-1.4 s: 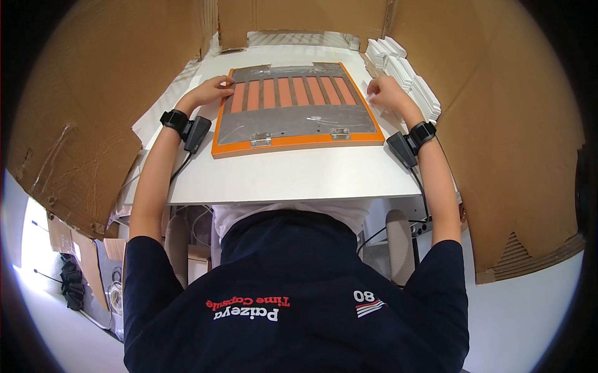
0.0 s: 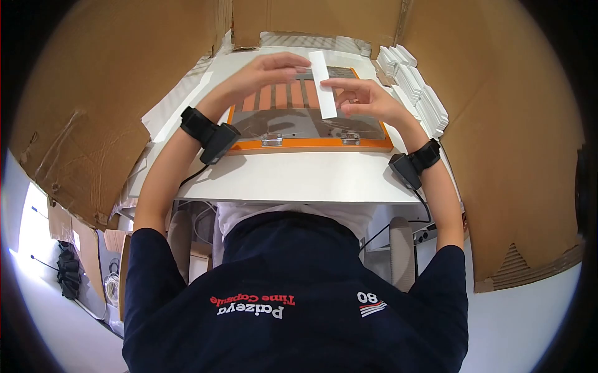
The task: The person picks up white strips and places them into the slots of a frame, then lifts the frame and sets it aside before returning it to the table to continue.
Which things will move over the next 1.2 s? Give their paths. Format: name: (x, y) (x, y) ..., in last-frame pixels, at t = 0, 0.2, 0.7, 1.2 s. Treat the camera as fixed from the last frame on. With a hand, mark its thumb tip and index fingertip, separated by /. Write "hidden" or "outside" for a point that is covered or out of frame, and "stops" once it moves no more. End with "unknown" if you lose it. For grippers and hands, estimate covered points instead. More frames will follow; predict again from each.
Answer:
white rectangular strip: (322, 84) (314, 91) (246, 88) (248, 93)
left hand: (296, 73)/(306, 66) (303, 79)/(315, 69) (249, 79)/(244, 70) (251, 85)/(248, 79)
right hand: (343, 111)/(325, 86) (338, 115)/(320, 91) (353, 96)/(349, 94) (352, 98)/(349, 96)

